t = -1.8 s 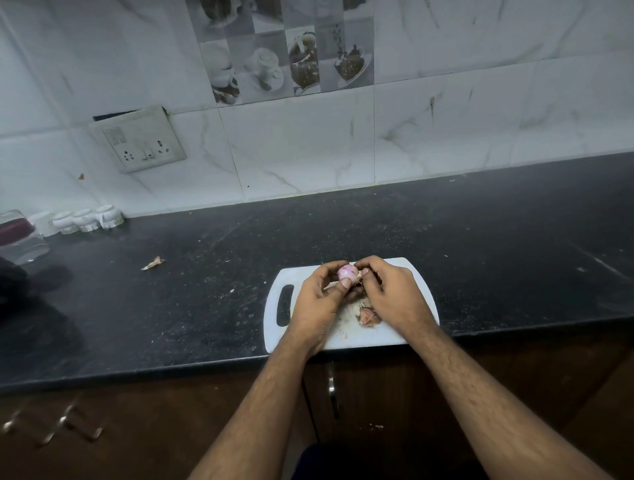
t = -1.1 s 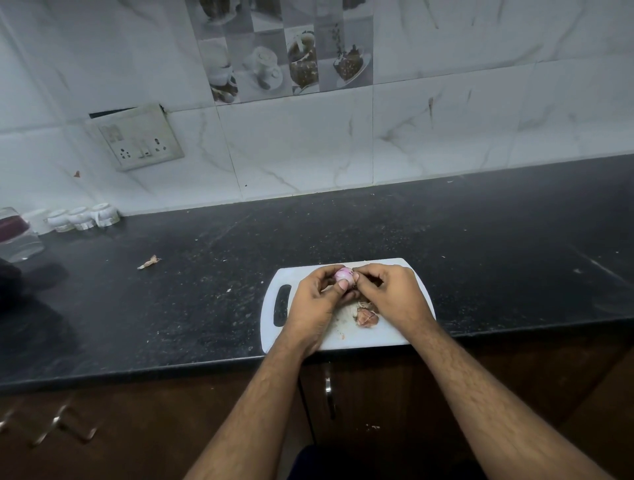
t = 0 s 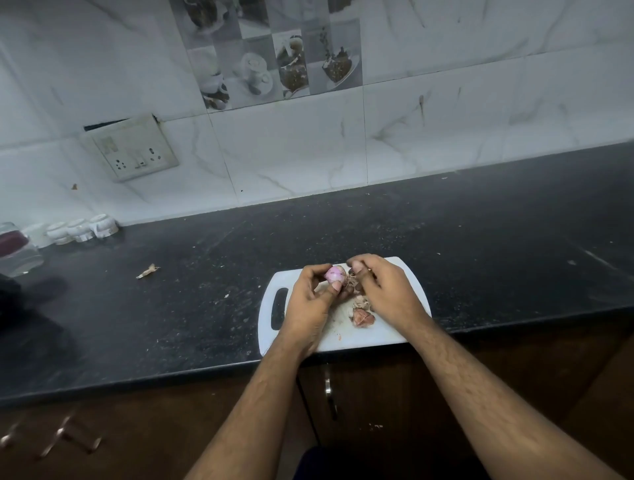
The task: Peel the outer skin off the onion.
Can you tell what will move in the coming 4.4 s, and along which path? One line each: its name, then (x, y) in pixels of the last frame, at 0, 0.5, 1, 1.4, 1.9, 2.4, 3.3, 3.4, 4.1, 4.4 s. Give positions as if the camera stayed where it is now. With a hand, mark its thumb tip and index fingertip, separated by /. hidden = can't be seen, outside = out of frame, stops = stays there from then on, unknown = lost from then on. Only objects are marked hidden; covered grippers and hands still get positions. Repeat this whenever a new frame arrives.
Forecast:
right hand: (358, 264)/(349, 266) (352, 272)/(349, 272) (354, 269)/(355, 272) (366, 260)/(359, 269) (353, 272)/(349, 270) (349, 273)/(351, 273) (343, 274)/(345, 268) (344, 274)/(347, 271) (350, 272)/(353, 275) (365, 260)/(360, 269)

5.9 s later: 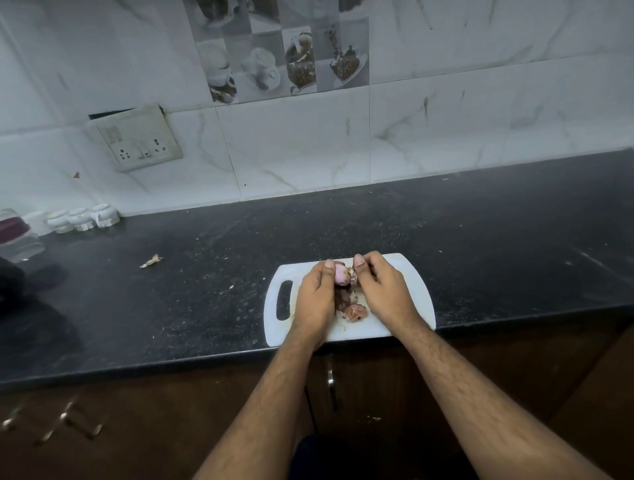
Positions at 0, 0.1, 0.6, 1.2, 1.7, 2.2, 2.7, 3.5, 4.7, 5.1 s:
left hand: (330, 260)/(345, 275) (328, 257)/(342, 273) (335, 260)/(348, 276) (336, 262)/(347, 279) (340, 262)/(350, 280) (347, 274)/(359, 283) (343, 264)/(350, 291) (333, 251)/(344, 281) (337, 250)/(345, 278) (339, 257)/(345, 277)
right hand: (357, 257)/(357, 272) (346, 262)/(350, 266) (353, 268)/(347, 264) (353, 274)/(347, 269) (351, 265)/(351, 271) (363, 261)/(361, 280) (377, 260)/(373, 274) (357, 267)/(351, 270) (363, 264)/(354, 269) (349, 269)/(354, 277)

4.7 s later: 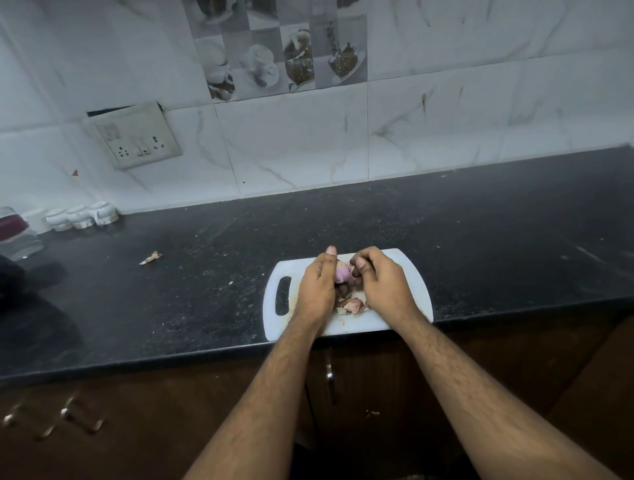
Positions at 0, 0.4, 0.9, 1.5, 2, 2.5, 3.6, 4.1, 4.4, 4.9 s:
left hand: (335, 245)/(344, 272) (337, 252)/(344, 272) (324, 247)/(338, 264) (328, 247)/(345, 266) (341, 255)/(343, 260) (339, 247)/(339, 264) (337, 260)/(345, 255) (343, 258)/(349, 253) (349, 261)/(350, 259) (334, 264)/(341, 254)
right hand: (361, 258)/(353, 263) (347, 264)/(352, 272) (359, 258)/(353, 261) (353, 264)/(350, 268) (351, 258)/(352, 267) (368, 256)/(360, 261) (354, 263)/(350, 259) (353, 265)/(350, 261) (357, 266)/(354, 263) (371, 266)/(358, 257)

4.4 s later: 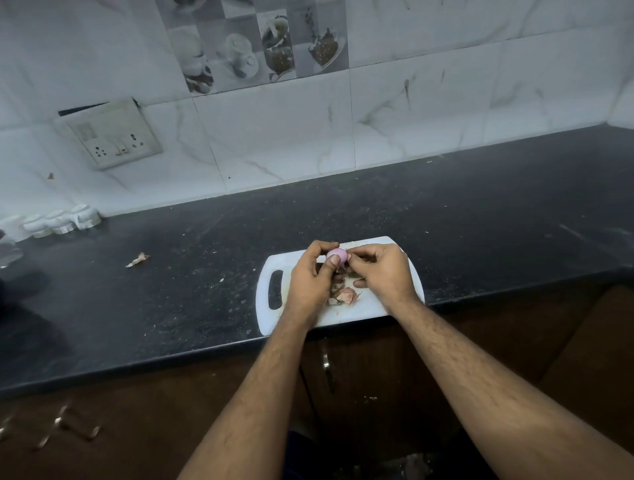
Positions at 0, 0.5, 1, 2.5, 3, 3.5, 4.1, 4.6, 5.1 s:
left hand: (339, 251)/(340, 249) (325, 255)/(332, 245) (345, 260)/(341, 251) (347, 264)/(341, 250) (343, 260)/(345, 252) (339, 257)/(330, 245) (348, 262)/(340, 247) (350, 259)/(346, 247) (337, 245)/(346, 251)
right hand: (347, 256)/(344, 253) (361, 255)/(349, 247) (354, 250)/(349, 257) (359, 246)/(356, 256) (350, 245)/(352, 251) stops

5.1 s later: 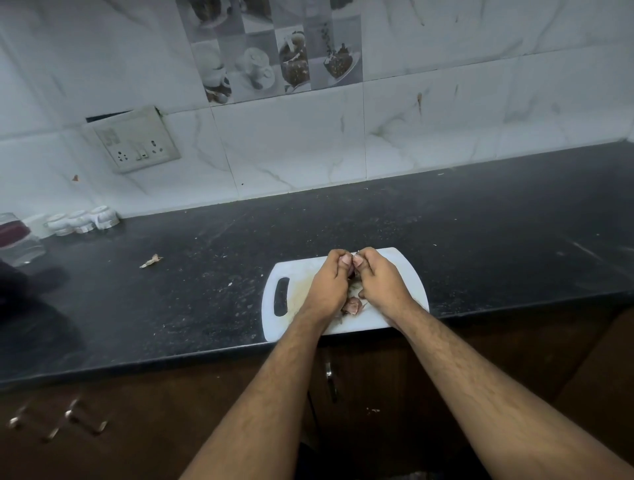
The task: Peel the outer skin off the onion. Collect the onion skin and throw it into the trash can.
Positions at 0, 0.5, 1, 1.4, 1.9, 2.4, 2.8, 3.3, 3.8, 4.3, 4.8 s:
small red onion: (351, 265) (332, 266) (328, 269) (317, 255) (334, 264) (365, 254) (363, 254) (367, 256) (367, 256) (367, 256) hidden
pile of onion skins: (353, 303) (353, 303) (353, 303) (353, 303) (353, 303) (353, 303) (353, 303) (353, 303) (336, 287) (335, 285) (323, 278)
left hand: (344, 255)/(353, 260) (324, 253)/(343, 259) (344, 267)/(331, 256) (329, 256)/(312, 247) (341, 270)/(330, 257) (328, 264)/(322, 245) (321, 261)/(321, 246) (300, 239)/(317, 245) (276, 249)/(310, 244) (281, 248)/(312, 245) (276, 249)/(303, 245)
right hand: (357, 255)/(353, 266) (359, 265)/(352, 262) (357, 254)/(364, 250) (331, 263)/(319, 266) (325, 268)/(333, 256) (363, 246)/(364, 244) (368, 239)/(363, 248) (379, 243)/(366, 252) (320, 294)/(330, 253) (343, 256)/(340, 254) (345, 236)/(332, 241)

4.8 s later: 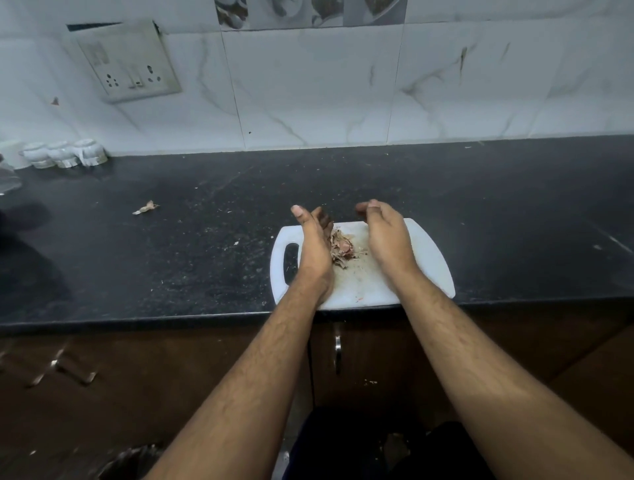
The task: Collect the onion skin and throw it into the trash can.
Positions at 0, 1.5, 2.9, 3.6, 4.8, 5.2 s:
pile of onion skins: (341, 247) (405, 229) (398, 234) (399, 232) stops
left hand: (296, 210)/(322, 209) (371, 247)/(353, 242) (341, 250)/(317, 235) (326, 243)/(314, 237) (335, 229)/(337, 243) (345, 260)/(362, 258)
right hand: (373, 203)/(357, 207) (394, 229)/(393, 217) (388, 232)/(385, 224) (388, 231)/(385, 221) stops

